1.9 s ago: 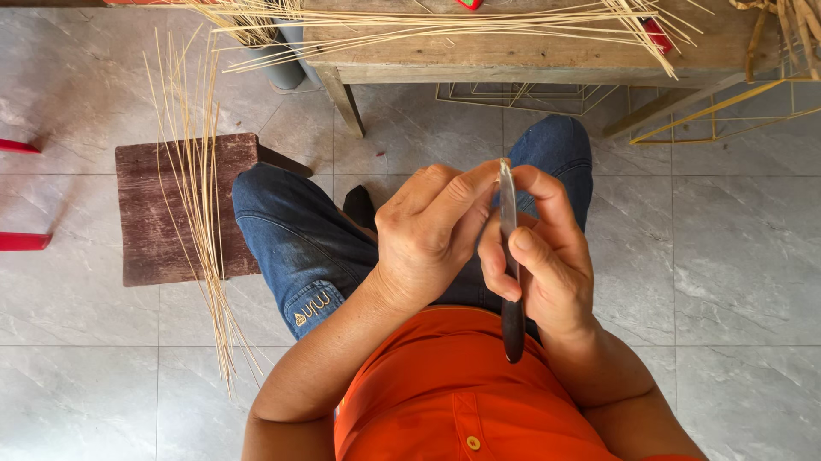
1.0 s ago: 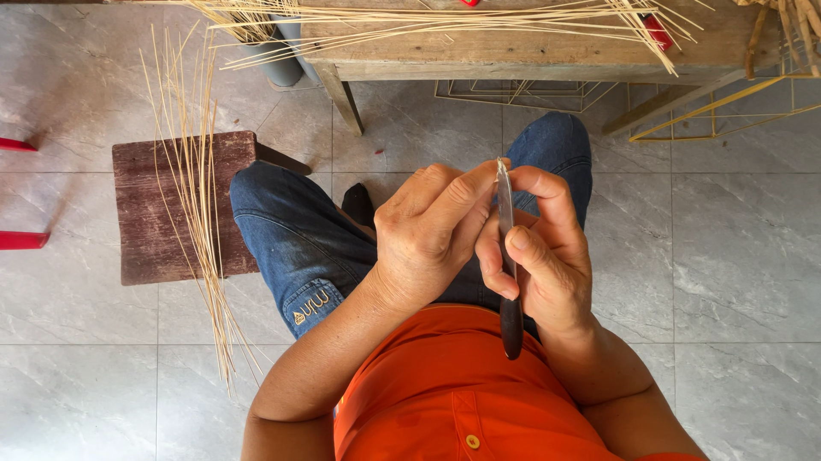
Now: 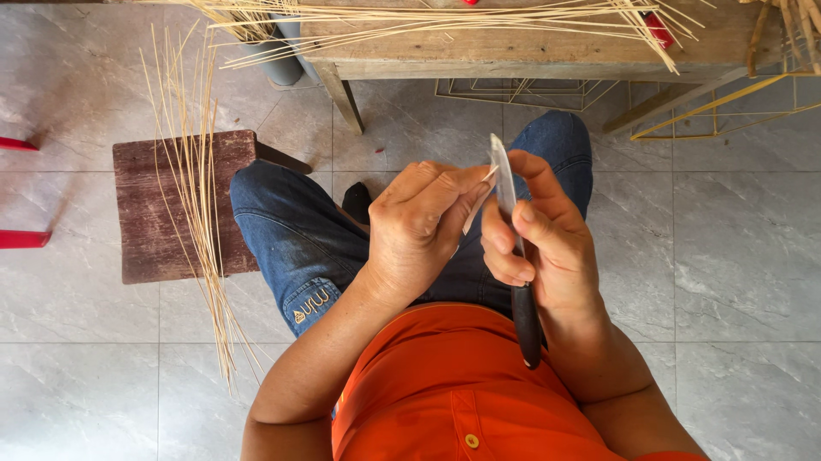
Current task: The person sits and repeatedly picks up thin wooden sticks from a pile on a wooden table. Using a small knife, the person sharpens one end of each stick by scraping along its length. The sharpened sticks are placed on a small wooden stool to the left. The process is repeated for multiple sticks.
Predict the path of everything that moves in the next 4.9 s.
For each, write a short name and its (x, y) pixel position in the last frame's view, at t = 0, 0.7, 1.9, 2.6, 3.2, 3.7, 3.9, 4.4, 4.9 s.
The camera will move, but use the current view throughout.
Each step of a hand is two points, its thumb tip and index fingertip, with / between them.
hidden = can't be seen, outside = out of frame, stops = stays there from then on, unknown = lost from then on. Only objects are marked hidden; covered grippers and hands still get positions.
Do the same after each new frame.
small black-handled knife: (517, 251) (497, 254) (492, 227) (565, 176) (489, 206) (470, 220) (458, 205) (451, 196) (446, 191)
thin wooden stick: (480, 195) (416, 239) (462, 182) hidden hidden hidden hidden hidden hidden
thin wood sliver: hidden hidden (432, 129) (411, 174) stops
left hand: (485, 183)/(486, 165) (462, 184)/(448, 140) (346, 3)/(338, 20) (227, 262)/(245, 249) (195, 269)/(187, 262) (200, 190)/(186, 179) (285, 89)/(284, 75) (404, 29)/(402, 21) (410, 6)/(410, 5)
right hand: (530, 207)/(503, 161) (496, 197)/(471, 166) (477, 177)/(447, 173) (581, 114)/(555, 110) (480, 156)/(461, 152) (457, 166)/(446, 159) (449, 168)/(441, 161) (439, 161)/(432, 157) (436, 159)/(428, 156)

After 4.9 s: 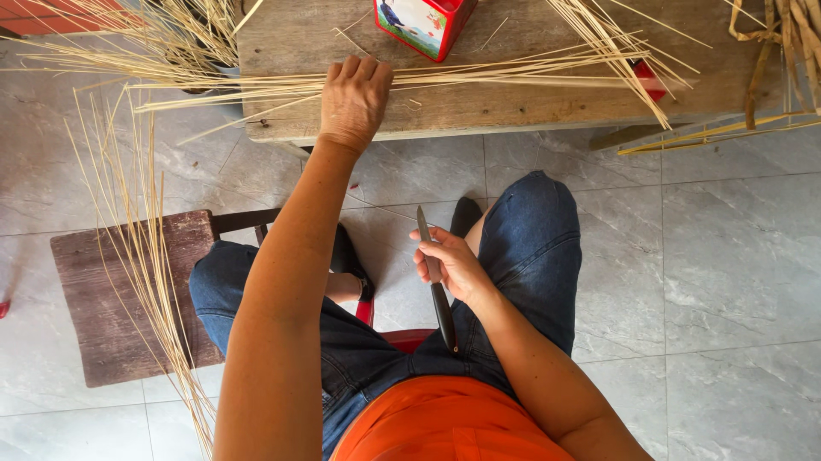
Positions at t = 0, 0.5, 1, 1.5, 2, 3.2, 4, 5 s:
small black-handled knife: (436, 278) (437, 283) (441, 290) (456, 313) (433, 365) (554, 311) (511, 329) (423, 395)
thin wooden stick: hidden (382, 54) (399, 108) (330, 334) (378, 371) (320, 364) (379, 366) (412, 374)
left hand: (381, 77)/(382, 78) (397, 44)/(399, 43) (410, 116)/(417, 96) (325, 341)/(331, 331) (351, 405)/(359, 394) (293, 404)/(300, 393) (332, 408)/(334, 396) (374, 422)/(392, 438)
right hand: (422, 243)/(413, 237) (424, 245)/(415, 241) (432, 246)/(417, 240) (442, 279)/(429, 253) (411, 347)/(399, 318) (551, 274)/(545, 248) (499, 299)/(488, 273) (418, 394)/(392, 371)

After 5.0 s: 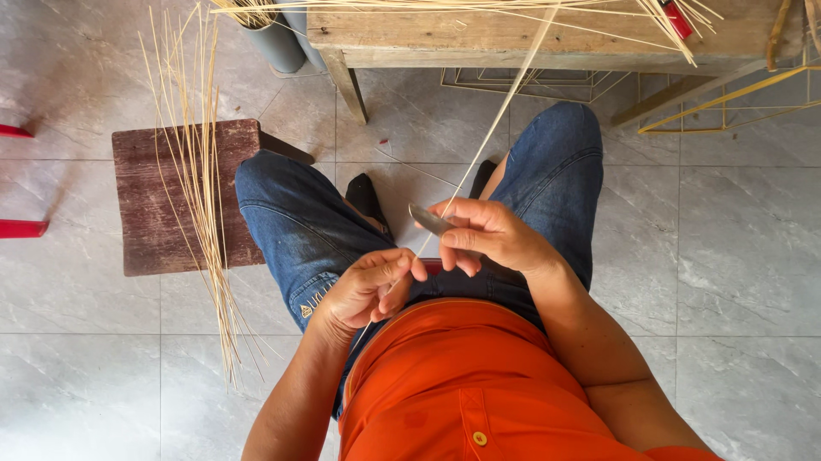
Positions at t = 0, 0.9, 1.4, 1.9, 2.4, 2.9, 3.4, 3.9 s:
small black-handled knife: (452, 236) (514, 188) (621, 167) (486, 222) (478, 225) (582, 180) (499, 215) (498, 205)
thin wooden stick: (443, 215) (415, 207) (320, 237) (427, 198) (467, 168) (376, 215) (472, 170) (455, 175)
left hand: (405, 255)/(419, 275) (360, 256)/(369, 253) (308, 257)/(318, 252) (387, 232)/(394, 222) (395, 234)/(397, 226) (348, 244)/(352, 238) (388, 231)/(391, 221) (389, 231)/(392, 222)
right hand: (447, 232)/(424, 216) (503, 158)/(490, 143) (624, 117)/(626, 97) (467, 199)/(452, 169) (458, 203)/(447, 184) (575, 141)/(579, 104) (480, 189)/(473, 157) (485, 177)/(475, 156)

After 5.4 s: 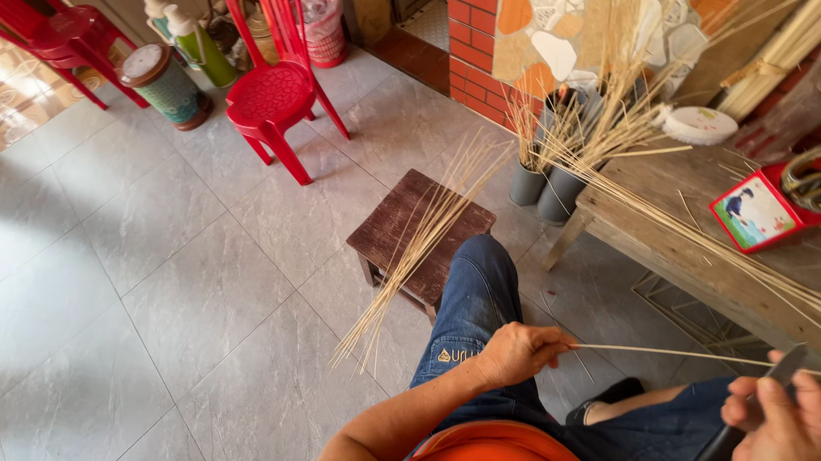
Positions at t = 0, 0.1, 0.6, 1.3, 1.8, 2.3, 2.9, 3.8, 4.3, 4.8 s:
small black-handled knife: (754, 403) (766, 416) (649, 395) (707, 406) (606, 366) (699, 410) (606, 369) (643, 396) (702, 407) (597, 361)
thin wooden stick: (667, 352) (675, 341) (777, 344) (737, 361) (694, 334) (713, 367) (765, 383) (717, 345) (606, 330) (721, 337)
left hand: (566, 349)/(574, 345) (570, 347)/(577, 343) (574, 343)/(581, 336) (564, 344)/(571, 339) (584, 360)/(587, 369) (531, 359)/(537, 368) (586, 355)/(591, 362) (559, 353)/(562, 361) (512, 335)/(517, 338) (587, 344)/(586, 352)
right hand: (766, 380)/(775, 363) (777, 390)/(796, 363) (643, 367)/(650, 337) (718, 374)/(717, 350) (605, 372)/(601, 346) (704, 380)/(698, 361) (609, 380)/(612, 346) (644, 363)/(637, 339) (717, 374)/(718, 348) (594, 366)/(593, 330)

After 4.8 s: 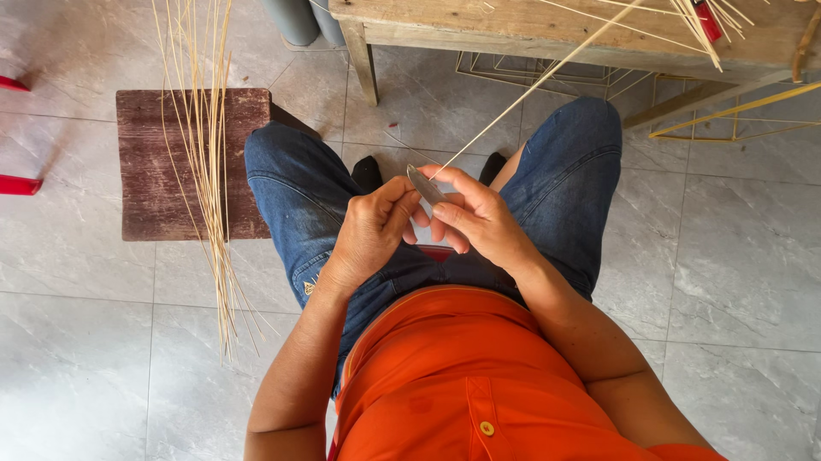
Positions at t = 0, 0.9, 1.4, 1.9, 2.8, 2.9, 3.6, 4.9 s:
small black-handled knife: (436, 200) (547, 177) (459, 192) (537, 186) (515, 186) (533, 175) (538, 179) (516, 205)
thin wooden stick: (520, 100) (462, 140) (507, 107) (533, 131) (528, 114) (509, 131) (373, 221) hidden
left hand: (417, 192)/(423, 198) (371, 226)/(385, 233) (394, 228)/(409, 240) (334, 261)/(348, 274) (365, 235)/(376, 230) (337, 247)/(350, 243) (353, 239)/(362, 236) (235, 164)/(163, 162)
right hand: (436, 207)/(418, 171) (540, 142)/(533, 110) (454, 192)/(437, 174) (532, 147)/(525, 126) (505, 150)/(494, 130) (525, 138)/(519, 116) (533, 142)/(528, 120) (508, 161)/(500, 151)

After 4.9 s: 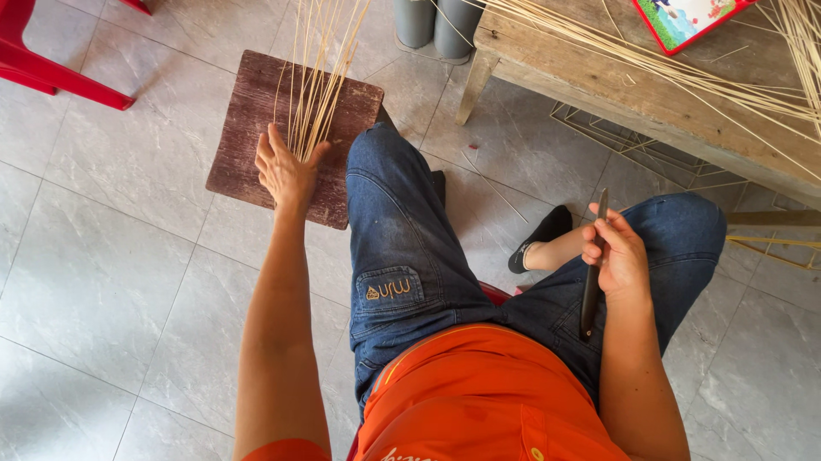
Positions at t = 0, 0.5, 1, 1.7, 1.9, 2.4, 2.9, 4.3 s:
small black-handled knife: (594, 265) (589, 257) (579, 246) (579, 237) (578, 236) (573, 242) (569, 252) (663, 257)
thin wooden stick: hidden hidden hidden hidden hidden (665, 4) (571, 107) (552, 246)
left hand: (330, 147)/(266, 127) (308, 165)/(282, 143) (401, 70)/(388, 45) (599, 40)/(608, 22) (610, 32)/(611, 27) (722, 14)/(722, 9) (565, 114)/(561, 114) (453, 289)/(461, 298)
right hand: (599, 220)/(593, 208) (594, 212)/(585, 200) (576, 201)/(568, 188) (577, 193)/(568, 181) (575, 193)/(567, 180) (575, 197)/(563, 188) (570, 207)/(560, 196) (673, 218)/(668, 201)

